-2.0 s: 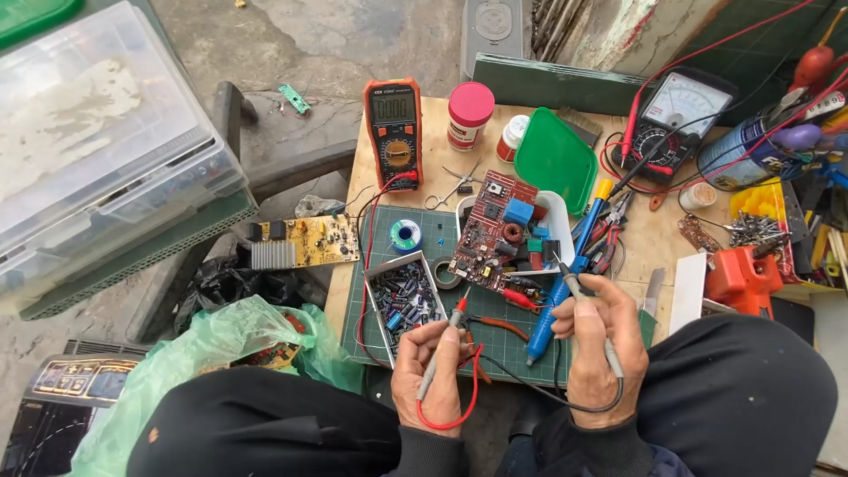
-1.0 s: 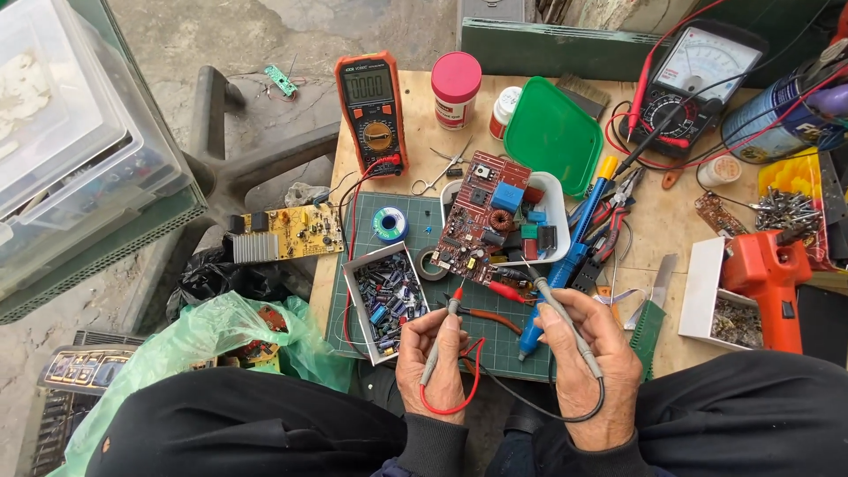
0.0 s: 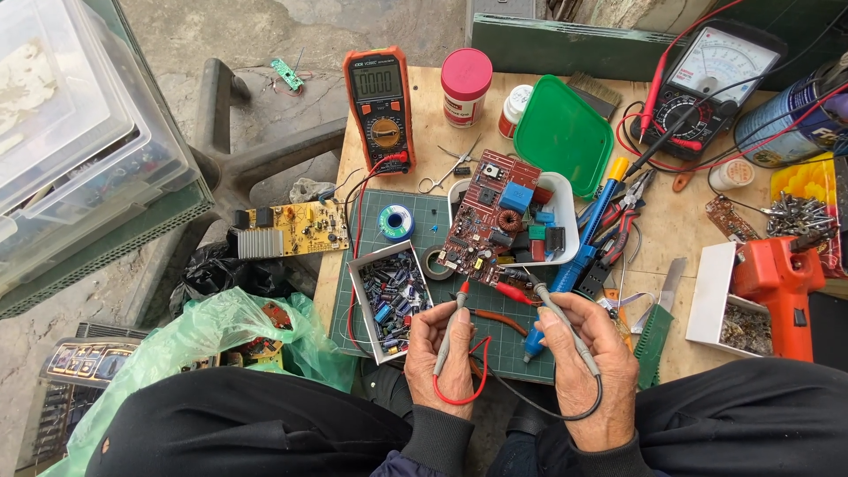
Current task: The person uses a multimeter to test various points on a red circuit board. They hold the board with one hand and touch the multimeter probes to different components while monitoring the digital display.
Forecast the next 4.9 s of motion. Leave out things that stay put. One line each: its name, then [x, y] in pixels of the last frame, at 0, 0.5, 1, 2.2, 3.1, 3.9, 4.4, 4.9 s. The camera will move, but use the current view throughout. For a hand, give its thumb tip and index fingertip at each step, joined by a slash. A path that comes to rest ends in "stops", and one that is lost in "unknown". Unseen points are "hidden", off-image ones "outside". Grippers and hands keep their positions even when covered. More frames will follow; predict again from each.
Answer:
grey multimeter probe with red tip and lead: [449, 331] [450, 334] [452, 335] [457, 335] [474, 345] [479, 347] stops
grey multimeter probe with black lead: [566, 327] [547, 329] [526, 327] [520, 326] [551, 326] [551, 325] [554, 320] [554, 319]
left hand: [462, 318]/[457, 307] [466, 320]/[460, 309] [466, 321]/[462, 310] [470, 324]/[467, 315] [488, 333]/[484, 320] [493, 337]/[487, 323] [497, 328]/[496, 322] [497, 333]/[488, 319]
right hand: [547, 315]/[549, 299] [522, 321]/[525, 295] [504, 322]/[504, 297] [500, 322]/[502, 296] [533, 320]/[538, 295] [533, 316]/[538, 297] [535, 304]/[542, 290] [535, 309]/[539, 290]

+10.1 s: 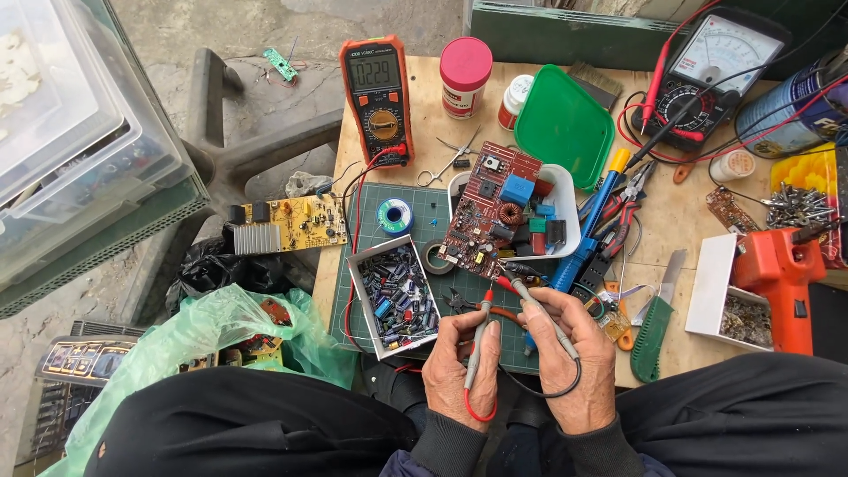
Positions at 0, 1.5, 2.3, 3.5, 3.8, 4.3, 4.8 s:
left hand: [495, 331]/[487, 318] [492, 329]/[488, 316] [492, 329]/[488, 316] [490, 315]/[487, 312] [492, 310]/[488, 308] stops

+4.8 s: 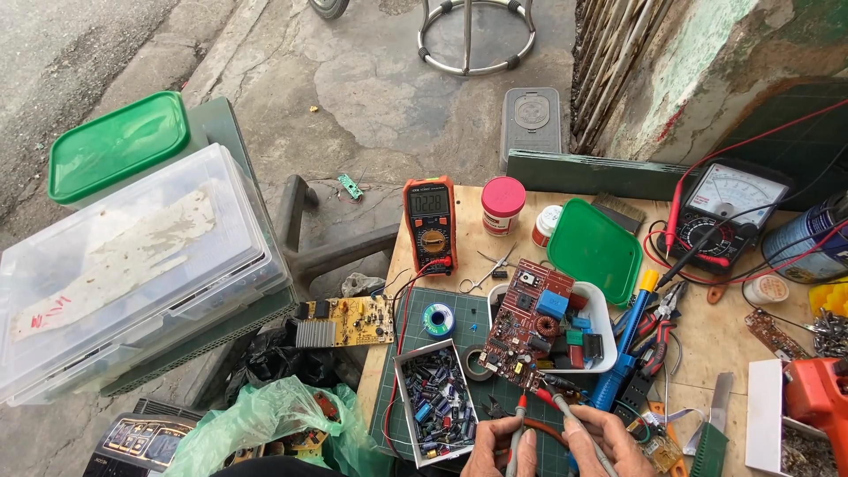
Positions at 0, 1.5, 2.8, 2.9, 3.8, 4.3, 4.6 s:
left hand: [534, 427]/[522, 423] [524, 443]/[511, 424] [532, 425]/[522, 411] [532, 426]/[521, 410] [528, 437]/[518, 417] stops

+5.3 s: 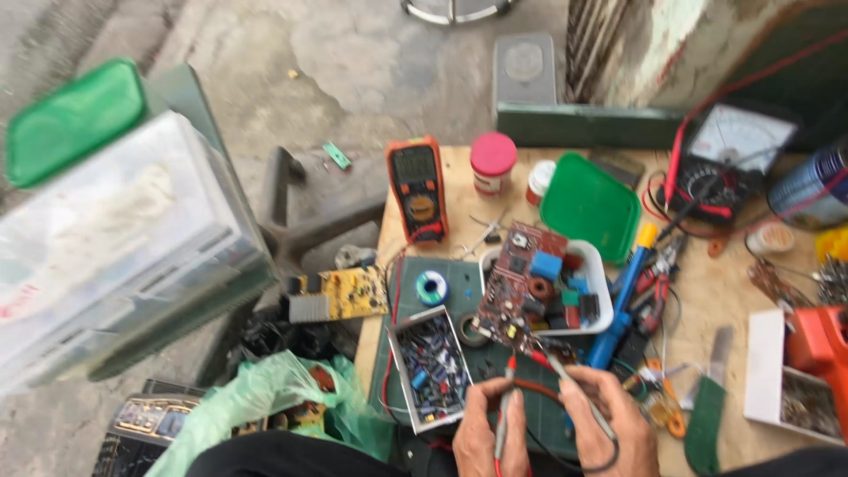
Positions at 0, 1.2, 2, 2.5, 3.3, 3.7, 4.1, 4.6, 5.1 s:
grey multimeter probe with red tip and lead: [504, 408] [503, 406] [503, 406] [503, 406] [505, 406] [506, 403] [502, 400] [474, 358] [480, 332]
left hand: [515, 393]/[515, 389] [514, 387]/[512, 381] [515, 395]/[508, 381] [513, 396]/[507, 383] [516, 396]/[509, 380] [518, 391]/[512, 380] [517, 390]/[509, 376] [505, 332]/[492, 364] [516, 313]/[488, 351]

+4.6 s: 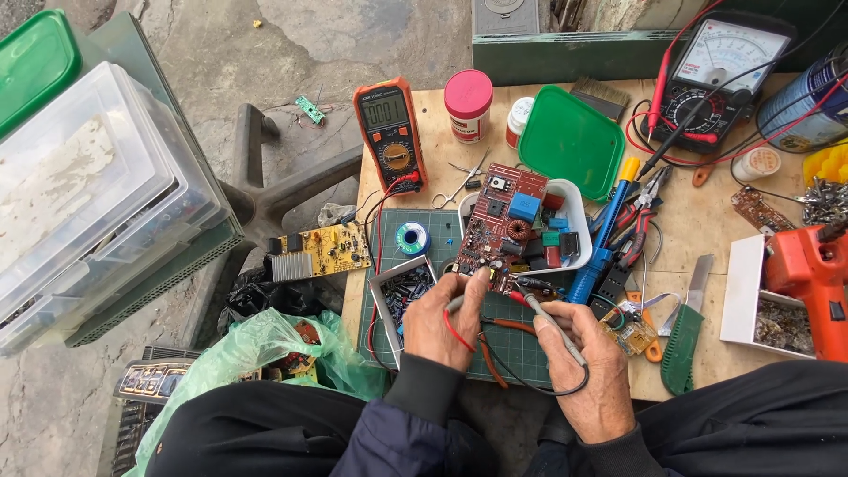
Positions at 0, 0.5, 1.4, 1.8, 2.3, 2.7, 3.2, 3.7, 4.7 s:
grey multimeter probe with red tip and lead: [454, 303] [460, 278] hidden hidden hidden hidden hidden hidden [413, 307]
left hand: [484, 275]/[474, 308] [494, 255]/[469, 295] [525, 260]/[485, 284] [523, 262]/[492, 281] [523, 263]/[494, 280] [524, 262]/[496, 282] [525, 262]/[500, 280] [524, 262]/[497, 281] [429, 281]/[444, 291]

